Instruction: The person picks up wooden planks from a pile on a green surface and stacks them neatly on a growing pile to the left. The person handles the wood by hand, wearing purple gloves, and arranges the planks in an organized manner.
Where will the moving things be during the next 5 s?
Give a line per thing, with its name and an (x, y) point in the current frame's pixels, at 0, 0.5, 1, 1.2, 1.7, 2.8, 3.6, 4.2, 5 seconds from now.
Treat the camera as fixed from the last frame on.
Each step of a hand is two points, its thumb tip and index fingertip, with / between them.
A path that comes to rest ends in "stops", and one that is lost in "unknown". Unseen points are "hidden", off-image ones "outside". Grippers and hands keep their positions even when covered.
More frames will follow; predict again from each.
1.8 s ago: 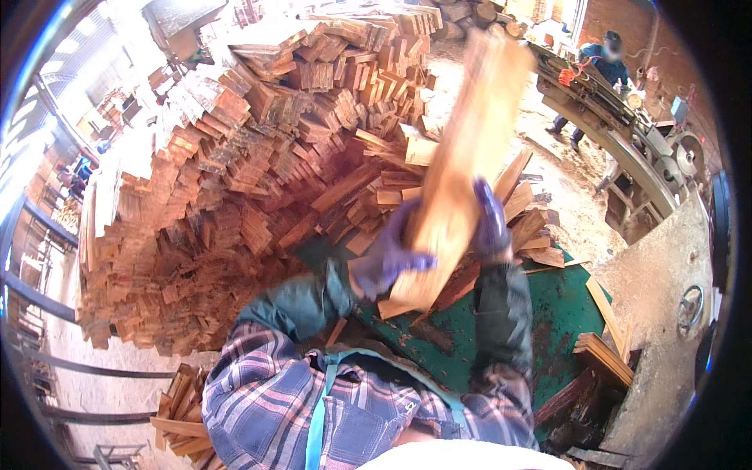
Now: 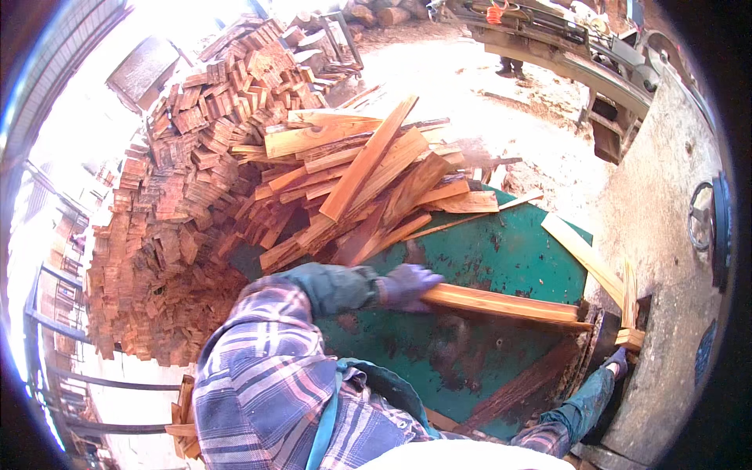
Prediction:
bundle of long orange planks: (505, 305) (458, 288) (328, 286) (228, 277) (162, 295) (133, 241) hidden hidden hidden
reddish bark slab: (523, 385) (523, 385) (459, 328) (422, 307) (325, 302) hidden (312, 278) stops
narrow wood strip: hidden (598, 361) (530, 341) (479, 304) hidden (428, 261) stops
thick orange plank: hidden hidden hidden (346, 464) (346, 464) (346, 464) (346, 464) (586, 405) (385, 424)
left hand: (425, 311)/(438, 281) (397, 306)/(407, 274) (354, 316)/(367, 303) (285, 294)/(301, 281) (284, 309)/(304, 287) (276, 315)/(301, 260) (411, 239)/(418, 241) (514, 341)/(539, 303) (384, 341)/(387, 337)
right hand: (620, 348)/(619, 364) (569, 360)/(565, 363) (460, 357)/(466, 360) (425, 321)/(436, 324) (369, 298)/(401, 288) (306, 293)/(331, 261) (392, 350)/(392, 333) (473, 403)/(495, 411) (469, 377)/(474, 374)

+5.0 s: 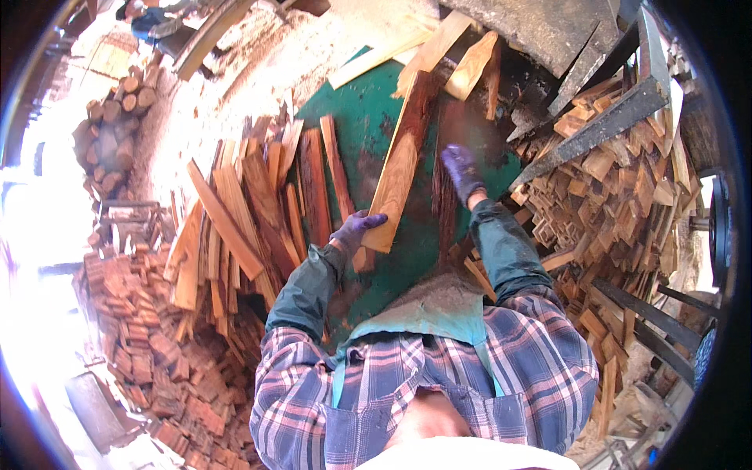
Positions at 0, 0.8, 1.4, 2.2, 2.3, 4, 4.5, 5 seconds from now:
dark rough bark slab: (445, 188) (445, 188) (445, 188) (445, 188) (445, 188) (403, 250) (326, 184) hidden
thick orange plank: (399, 164) (322, 286) (357, 248) (249, 266) (223, 283) hidden hidden hidden
thin pale plank: hidden (377, 205) (669, 132) hidden hidden hidden hidden hidden
short pointed wood offcut: (472, 65) (472, 65) (472, 65) (472, 65) (472, 65) (472, 65) (472, 65) (390, 165)
left hand: (384, 214)/(385, 215) (398, 282)/(394, 257) (380, 255)/(383, 246) (348, 271)/(353, 252) (338, 270)/(341, 247) (416, 256)/(426, 233) (347, 217)/(349, 208) (389, 91)/(374, 77)
right hand: (442, 155)/(444, 154) (382, 268)/(383, 256) (652, 163)/(657, 145) (623, 102)/(626, 95) (615, 98)/(617, 91) (543, 353)/(549, 347) (451, 154)/(466, 139) (399, 203)/(409, 184)

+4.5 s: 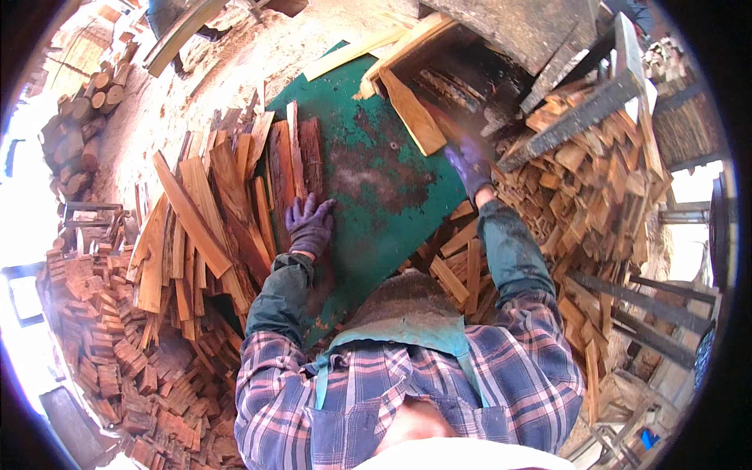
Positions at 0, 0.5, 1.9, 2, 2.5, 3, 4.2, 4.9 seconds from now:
short pointed wood offcut: (414, 112) (383, 162) hidden hidden hidden hidden hidden hidden
light wooden plank: (405, 49) (413, 45) (278, 199) (292, 203) (302, 210) (313, 193) (98, 427) hidden
bark-edged plank: hidden (423, 62) (301, 200) (312, 196) (376, 194) (617, 162) hidden hidden
left hand: (331, 216)/(332, 206) (382, 83)/(368, 67) (314, 257)/(314, 235) (340, 260)/(338, 244) (341, 261)/(345, 255) (361, 241)/(364, 238) (89, 410)/(85, 394) (386, 135)/(377, 120)
right hand: (446, 150)/(458, 137) (390, 200)/(401, 180) (306, 208)/(298, 219) (323, 220)/(321, 233) (401, 214)/(395, 216) (619, 195)/(616, 181) (322, 222)/(310, 230) (456, 172)/(445, 174)

